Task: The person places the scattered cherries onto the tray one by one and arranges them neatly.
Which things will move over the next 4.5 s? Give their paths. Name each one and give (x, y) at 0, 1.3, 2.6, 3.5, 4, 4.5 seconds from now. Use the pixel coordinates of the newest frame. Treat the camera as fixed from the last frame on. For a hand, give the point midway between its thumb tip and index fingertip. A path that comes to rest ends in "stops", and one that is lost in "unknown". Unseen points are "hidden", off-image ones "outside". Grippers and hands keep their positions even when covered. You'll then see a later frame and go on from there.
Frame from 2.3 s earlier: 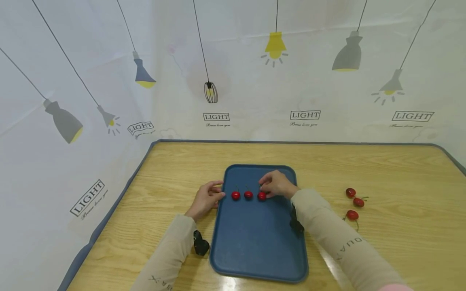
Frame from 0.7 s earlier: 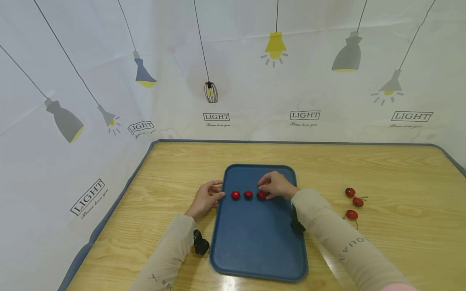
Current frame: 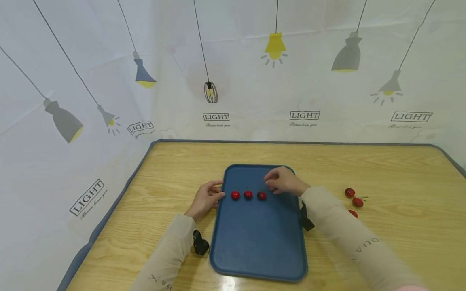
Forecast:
right hand: (266, 180) (343, 179) (341, 192) (342, 193) (341, 190) (340, 185)

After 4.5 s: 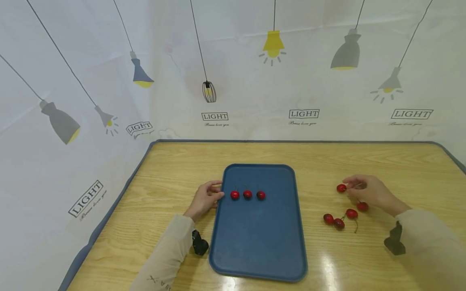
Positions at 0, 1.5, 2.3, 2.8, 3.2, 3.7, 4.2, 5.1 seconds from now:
red cherry: (341, 188) (332, 187) (309, 189) (294, 191) (285, 193) (275, 195) stops
right hand: (340, 184) (325, 174) (300, 175) (289, 177) (281, 180) (274, 182) stops

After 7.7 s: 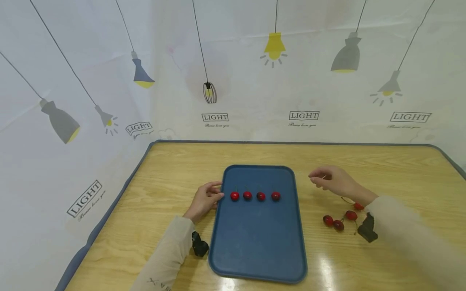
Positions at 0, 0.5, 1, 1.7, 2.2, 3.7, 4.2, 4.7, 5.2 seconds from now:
red cherry: (359, 206) (359, 206) (359, 206) hidden hidden (348, 204) (339, 201) (327, 199) (306, 201)
right hand: (307, 176) (330, 182) (339, 190) (337, 198) (337, 199) (334, 189) (327, 186) (315, 183) (296, 184)

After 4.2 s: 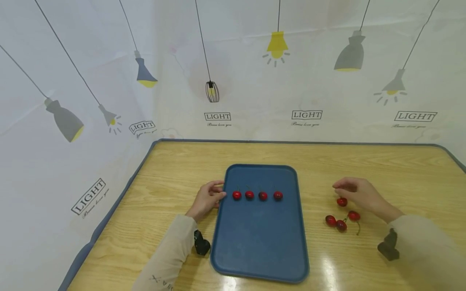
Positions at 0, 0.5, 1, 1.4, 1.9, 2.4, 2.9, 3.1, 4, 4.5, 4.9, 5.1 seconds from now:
red cherry: (341, 201) (329, 199) (308, 201) (283, 207) (258, 209) (247, 214) (240, 220) (239, 220) (237, 223) stops
right hand: (330, 186) (318, 183) (298, 184) (274, 190) (253, 193) (243, 197) (239, 204) (238, 205) stops

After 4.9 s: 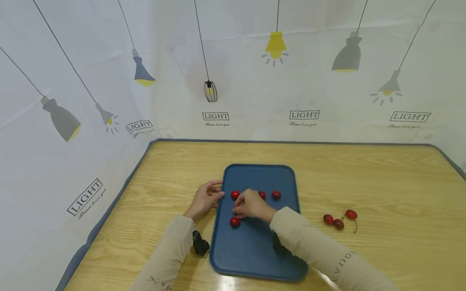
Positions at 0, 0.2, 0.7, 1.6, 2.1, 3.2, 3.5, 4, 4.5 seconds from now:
right hand: (234, 207) (234, 207) (236, 206) (278, 204) (314, 202) (351, 211) (349, 214) (346, 214) (343, 215)

